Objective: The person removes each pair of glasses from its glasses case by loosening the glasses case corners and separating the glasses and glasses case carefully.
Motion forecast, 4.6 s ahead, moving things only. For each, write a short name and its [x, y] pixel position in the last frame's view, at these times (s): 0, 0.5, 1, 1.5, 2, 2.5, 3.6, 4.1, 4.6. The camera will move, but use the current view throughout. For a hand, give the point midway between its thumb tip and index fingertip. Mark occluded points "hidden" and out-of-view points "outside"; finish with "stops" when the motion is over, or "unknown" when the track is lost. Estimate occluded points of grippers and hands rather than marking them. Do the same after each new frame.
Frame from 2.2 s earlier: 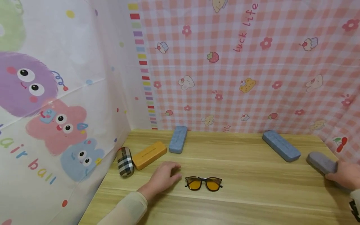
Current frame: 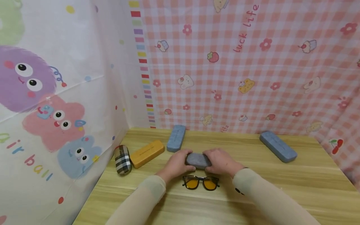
right hand: [203, 159] [201, 160] [207, 160] [207, 159] [206, 158] [206, 157] [206, 150] [205, 148] [206, 147]

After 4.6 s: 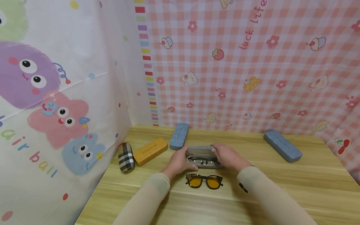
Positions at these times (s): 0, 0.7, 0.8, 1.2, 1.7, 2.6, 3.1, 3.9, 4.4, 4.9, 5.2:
thin black-framed clear glasses: [205, 161] [205, 161] [205, 161] [202, 161] [202, 160] [205, 163] [206, 161] [222, 158] [203, 159] [205, 168] [204, 168]
right hand: [209, 145] [204, 148] [203, 150] [201, 155] [203, 157] [207, 163] [209, 161] [223, 156] [210, 158] [208, 165] [204, 165]

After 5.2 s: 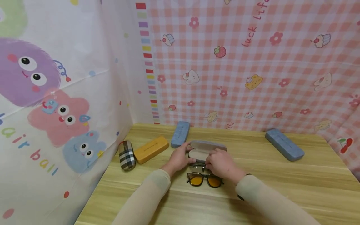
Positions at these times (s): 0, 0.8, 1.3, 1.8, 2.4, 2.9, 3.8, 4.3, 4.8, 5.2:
gray glasses case: [207, 152] [208, 151] [207, 151] [206, 153] [205, 153] [205, 154] [206, 154] [237, 142] [321, 152] [324, 159]
right hand: [205, 164] [214, 139] [208, 140] [207, 143] [207, 145] [206, 148] [206, 150] [236, 141] [314, 151] [319, 159]

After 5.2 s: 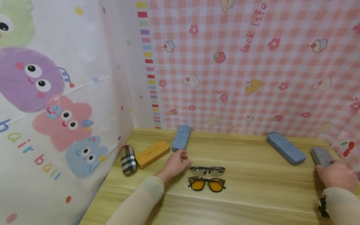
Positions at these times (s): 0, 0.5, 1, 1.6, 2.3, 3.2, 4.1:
blue glasses case: [181, 138] [181, 138] [181, 138] [182, 138] [196, 146] [204, 146] [205, 153]
left hand: [188, 154] [189, 154] [185, 148] [180, 143] [191, 149] [190, 146] [192, 150]
right hand: [321, 163] [322, 164] [324, 154] [285, 139] [248, 139] [209, 146] [211, 153]

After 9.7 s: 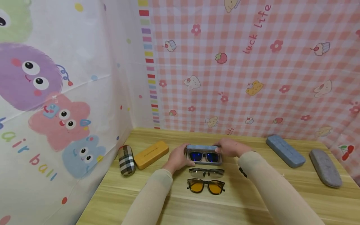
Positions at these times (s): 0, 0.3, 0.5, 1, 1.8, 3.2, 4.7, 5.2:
blue-lens sunglasses: [204, 156] [204, 156] [204, 156] [204, 156] [204, 156] [203, 156] [205, 156] [204, 165]
right hand: [211, 146] [211, 146] [211, 145] [211, 144] [211, 142] [202, 153] [205, 156] [205, 165]

